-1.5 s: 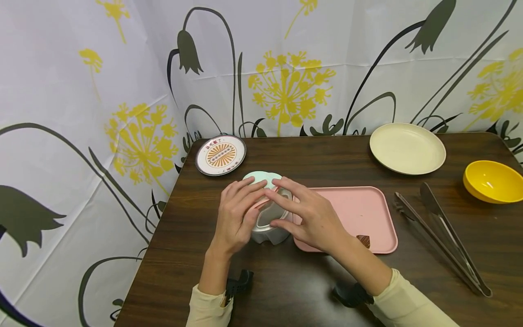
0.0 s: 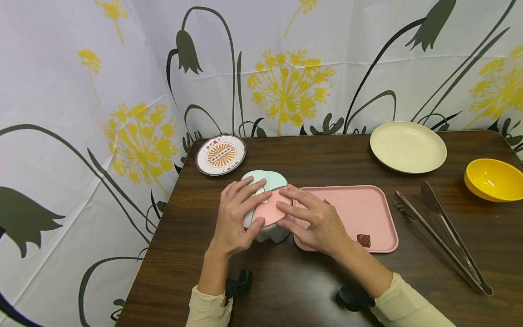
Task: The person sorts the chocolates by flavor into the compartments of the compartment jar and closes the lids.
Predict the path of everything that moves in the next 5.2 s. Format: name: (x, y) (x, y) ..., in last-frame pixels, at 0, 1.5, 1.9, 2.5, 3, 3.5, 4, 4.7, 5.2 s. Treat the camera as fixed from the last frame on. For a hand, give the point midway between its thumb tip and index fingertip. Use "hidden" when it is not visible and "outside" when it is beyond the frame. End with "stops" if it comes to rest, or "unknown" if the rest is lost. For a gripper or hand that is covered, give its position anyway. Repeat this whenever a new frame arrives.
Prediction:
left hand: (260, 205) (261, 207) (254, 213) (251, 218) (261, 218) (263, 215) (265, 214) (265, 212) (257, 207)

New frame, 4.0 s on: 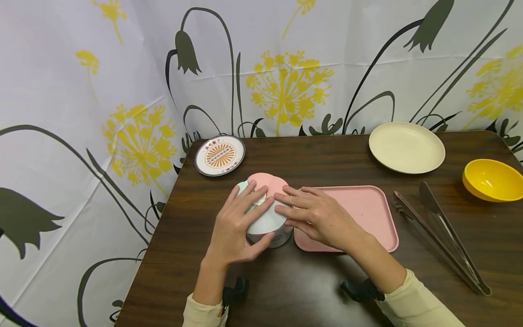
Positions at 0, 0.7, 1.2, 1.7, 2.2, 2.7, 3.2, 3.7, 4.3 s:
metal tongs: (444, 237) (444, 237) (444, 237) (444, 237) (444, 237) (444, 237) (441, 234) (440, 233) (435, 225)
left hand: (264, 215) (264, 212) (256, 208) (249, 201) (251, 199) (248, 199) (245, 198) stops
right hand: (271, 216) (273, 214) (271, 204) (274, 202) (296, 204) (390, 202) (429, 222) (426, 221) (420, 216)

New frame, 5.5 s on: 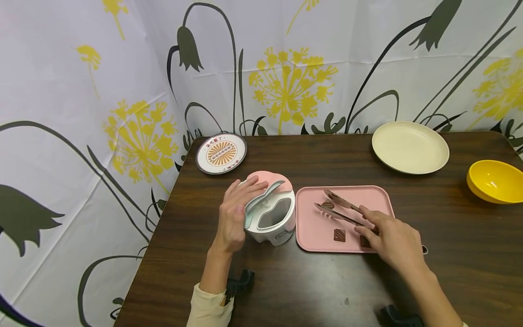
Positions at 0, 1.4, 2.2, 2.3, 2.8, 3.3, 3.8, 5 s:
metal tongs: (367, 222) (361, 211) (331, 221) (330, 220) (332, 221) (341, 220) (367, 221) (424, 248)
square striped chocolate: (328, 205) (314, 189) (281, 209) (279, 210) (280, 211) hidden hidden hidden
right hand: (347, 217) (346, 209) (318, 220) (317, 220) (318, 221) (322, 220) (346, 218) (399, 244)

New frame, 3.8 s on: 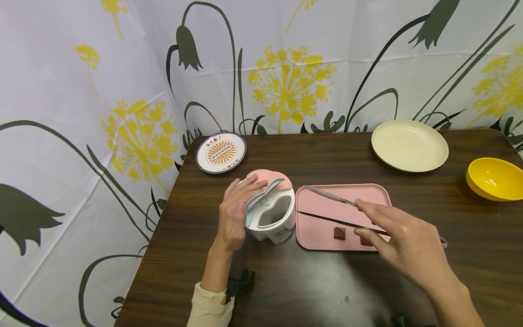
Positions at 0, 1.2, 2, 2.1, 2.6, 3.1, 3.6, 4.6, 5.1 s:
metal tongs: (364, 217) (423, 245) (423, 236) (419, 233) (381, 217) (342, 215) (336, 215) (363, 212) (388, 231)
square striped chocolate: (365, 241) (366, 236) (364, 221) (360, 218) (318, 210) (282, 212) (277, 209) hidden hidden
right hand: (345, 216) (398, 242) (401, 235) (398, 231) (364, 219) (326, 214) (316, 214) (345, 213) (367, 230)

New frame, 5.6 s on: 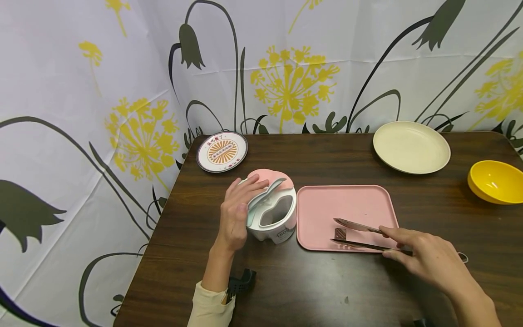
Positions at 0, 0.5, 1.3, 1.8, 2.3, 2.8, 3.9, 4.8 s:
metal tongs: (391, 242) (391, 241) (397, 235) (392, 227) (359, 218) (339, 216) (340, 217) (349, 209)
square striped chocolate: (340, 234) (340, 232) (344, 222) (330, 213) (297, 212) (279, 214) (279, 212) hidden
right hand: (368, 240) (370, 238) (377, 234) (372, 225) (341, 217) (320, 216) (322, 216) (327, 208)

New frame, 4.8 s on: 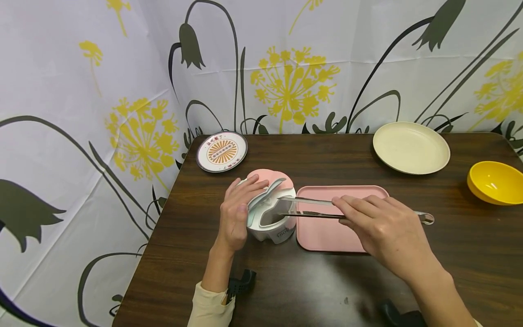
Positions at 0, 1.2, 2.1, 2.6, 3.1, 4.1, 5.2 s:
metal tongs: (349, 210) (427, 222) (449, 234) (450, 236) (449, 237) stops
right hand: (327, 208) (404, 214) (431, 223) (430, 224) (430, 226) (434, 220) (298, 201)

